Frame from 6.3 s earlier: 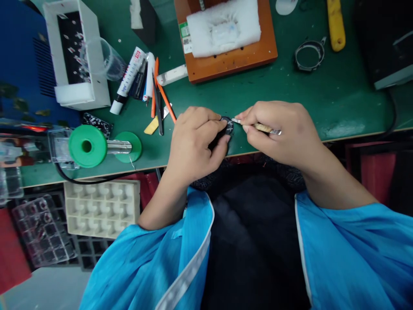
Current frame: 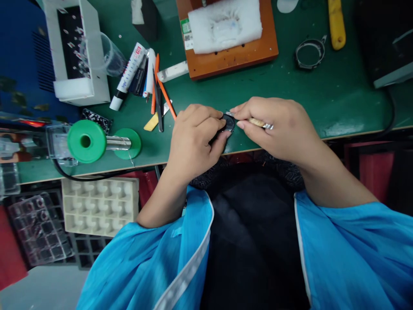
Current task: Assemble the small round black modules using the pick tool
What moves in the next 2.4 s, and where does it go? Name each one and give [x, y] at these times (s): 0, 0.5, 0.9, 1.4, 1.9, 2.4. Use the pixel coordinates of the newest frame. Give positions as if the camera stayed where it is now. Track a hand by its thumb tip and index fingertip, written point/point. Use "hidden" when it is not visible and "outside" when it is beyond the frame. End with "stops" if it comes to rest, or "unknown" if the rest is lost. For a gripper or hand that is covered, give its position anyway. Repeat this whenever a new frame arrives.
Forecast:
pick tool with yellowish handle: [260, 123] [262, 123] [262, 128] [261, 127] [263, 129] [262, 132]

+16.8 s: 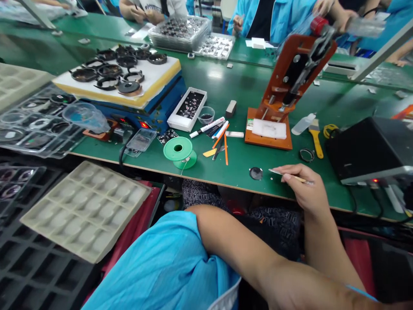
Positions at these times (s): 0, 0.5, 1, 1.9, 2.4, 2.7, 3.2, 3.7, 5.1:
small round black module: [256, 173] [256, 173] [256, 173] [254, 172] [255, 174] [256, 173] [256, 174] [257, 173] [262, 163]
pick tool with yellowish handle: [292, 177] [295, 178] [291, 178] [284, 179] [282, 184] [280, 186] [280, 188] [280, 185] [284, 167]
right hand: [279, 173]/[282, 178] [284, 176]/[286, 179] [280, 175]/[279, 178] [276, 177]/[273, 179] [274, 182]/[270, 184] [272, 184]/[269, 188] [272, 186]/[270, 191] [272, 184]/[270, 190] [278, 164]/[273, 166]

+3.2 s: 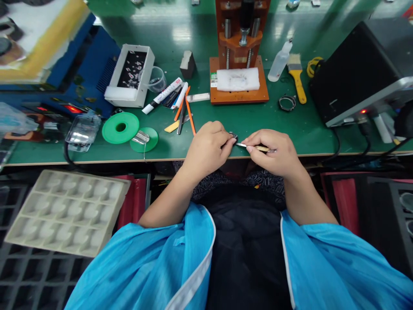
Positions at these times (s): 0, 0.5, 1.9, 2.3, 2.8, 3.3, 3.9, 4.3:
small round black module: [232, 139] [232, 138] [238, 125] stops
pick tool with yellowish handle: [257, 147] [257, 145] [261, 123] [259, 131] [256, 134] [254, 134] [255, 133] [260, 130]
left hand: [233, 138]/[232, 141] [233, 137]/[231, 143] [236, 124]/[235, 128] [235, 123]/[237, 128] [233, 123]/[236, 128] [232, 125]/[239, 128] stops
right hand: [249, 148]/[247, 153] [249, 145]/[247, 152] [253, 122]/[249, 125] [250, 132]/[249, 137] [246, 134]/[244, 138] [244, 135]/[241, 139] [242, 134]/[241, 139] [250, 130]/[250, 138]

